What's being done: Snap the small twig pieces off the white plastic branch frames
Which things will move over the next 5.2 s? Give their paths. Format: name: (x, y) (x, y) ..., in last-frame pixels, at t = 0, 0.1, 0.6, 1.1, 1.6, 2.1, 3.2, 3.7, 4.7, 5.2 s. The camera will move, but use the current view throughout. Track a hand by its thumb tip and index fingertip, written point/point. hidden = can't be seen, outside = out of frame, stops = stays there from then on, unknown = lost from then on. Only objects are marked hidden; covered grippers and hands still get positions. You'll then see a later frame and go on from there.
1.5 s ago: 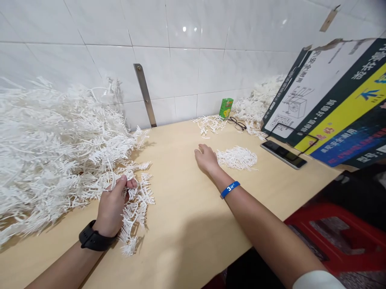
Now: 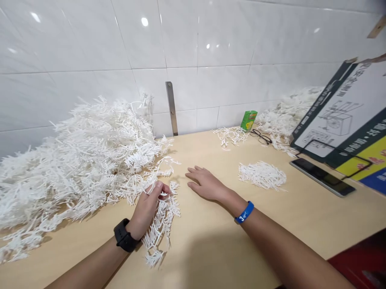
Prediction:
white plastic branch frame: (162, 221) (163, 221) (167, 220) (181, 202) (189, 186) (190, 190) (184, 197) (183, 202) (183, 210) (182, 213)
left hand: (163, 182)/(168, 192) (158, 181)/(169, 188) (150, 180)/(175, 178) (165, 186)/(174, 187) (169, 187)/(172, 193) (168, 186)/(173, 191) (172, 190)/(171, 187) (174, 193)/(173, 185) (179, 194)/(178, 195) (178, 193)/(174, 201)
right hand: (188, 184)/(185, 175) (186, 185)/(181, 176) (180, 200)/(172, 192) (196, 177)/(192, 176) (206, 163)/(204, 166) (205, 170)/(199, 161) (197, 168)/(194, 171) (182, 193)/(182, 192) (180, 195)/(181, 195) (178, 199)/(180, 199)

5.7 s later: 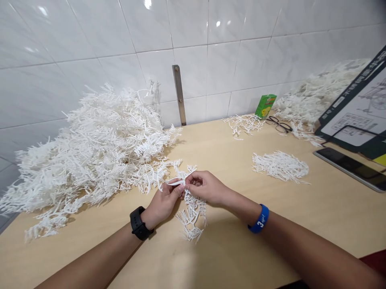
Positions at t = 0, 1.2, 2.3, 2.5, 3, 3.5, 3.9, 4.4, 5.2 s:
left hand: (189, 184)/(185, 195) (187, 185)/(187, 191) (188, 185)/(190, 187) (189, 185)/(190, 186) (191, 188)/(189, 190) stops

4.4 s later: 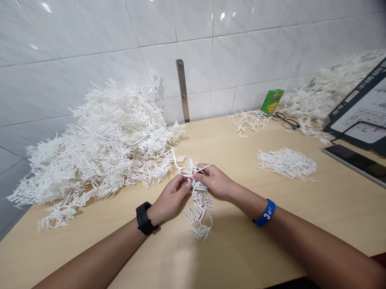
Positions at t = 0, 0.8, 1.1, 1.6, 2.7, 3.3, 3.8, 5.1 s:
white plastic branch frame: (199, 199) (200, 200) (200, 200) (201, 197) (198, 202) (199, 199) (199, 200) (199, 179)
left hand: (195, 182)/(193, 185) (197, 183)/(195, 185) (197, 184)/(195, 186) (197, 184)/(193, 191) (195, 183)/(193, 187) (194, 183)/(193, 187) (197, 183)/(194, 185) (201, 190)/(198, 190)
right hand: (190, 178)/(194, 179) (189, 179)/(194, 180) (188, 180)/(194, 181) (190, 177)/(195, 180) (189, 181)/(192, 181) (189, 179)/(193, 180) (189, 181)/(193, 182) (201, 160)/(204, 166)

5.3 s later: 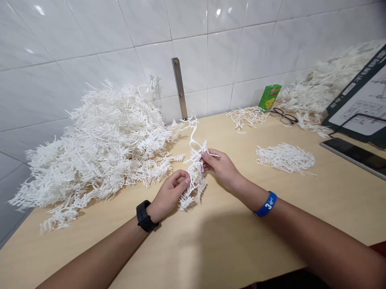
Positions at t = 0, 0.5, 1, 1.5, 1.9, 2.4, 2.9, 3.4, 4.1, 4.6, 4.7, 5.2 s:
white plastic branch frame: (195, 174) (193, 175) (194, 169) (204, 166) (209, 164) (208, 164) (210, 164) (209, 187) (207, 183) (204, 187) (204, 187) (208, 186)
left hand: (193, 179)/(189, 182) (186, 172)/(189, 182) (194, 181)/(191, 173) (195, 181)/(194, 187) (196, 184)/(194, 187) (193, 180)/(190, 178) (191, 177)/(188, 182) (188, 174)/(185, 180) (190, 179)/(193, 173) (188, 176)/(186, 183) (190, 177)/(188, 185) (191, 178)/(189, 186)
right hand: (201, 154)/(202, 162) (200, 154)/(203, 164) (199, 158)/(203, 156) (214, 144)/(216, 149) (222, 140)/(225, 145) (219, 141)/(223, 145) (233, 136)/(234, 131) (197, 167)/(193, 168) (190, 174)/(195, 177) (188, 177)/(196, 181) (187, 179)/(198, 184) (200, 157)/(209, 172)

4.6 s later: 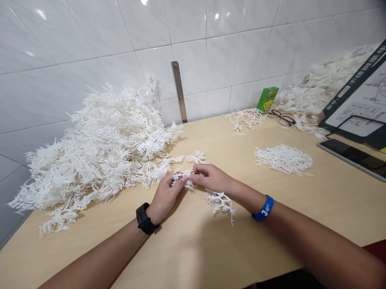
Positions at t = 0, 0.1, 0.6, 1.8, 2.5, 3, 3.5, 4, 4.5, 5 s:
white plastic branch frame: (204, 188) (204, 189) (207, 187) (206, 193) (206, 192) (206, 193) (206, 195) (206, 195) (204, 199) (203, 199)
right hand: (188, 179)/(196, 183) (187, 180)/(197, 185) (199, 158)/(208, 174) (194, 171)/(205, 179) (197, 169)/(196, 168) (197, 173)/(196, 173) (198, 174)/(197, 175) (197, 175)/(196, 177) (192, 177)/(191, 179) (193, 176)/(192, 179)

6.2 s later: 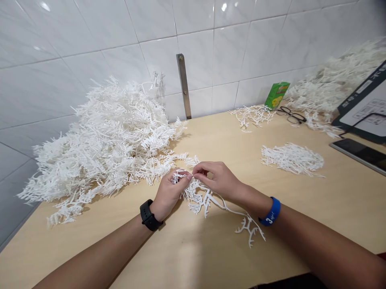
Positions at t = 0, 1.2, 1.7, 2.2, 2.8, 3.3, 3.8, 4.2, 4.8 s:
left hand: (193, 175)/(189, 178) (192, 175)/(189, 178) (192, 175)/(189, 178) (189, 173)/(188, 175) (190, 175)/(189, 176) (194, 172)/(191, 176) (194, 170)/(189, 184) (199, 175)/(198, 180) (196, 168)/(193, 176)
right hand: (195, 175)/(194, 178) (196, 174)/(194, 178) (196, 174)/(194, 178) (201, 168)/(199, 171) (196, 173)/(195, 177) (199, 168)/(199, 173) (196, 174)/(196, 179) (199, 168)/(200, 175) (193, 171)/(203, 176)

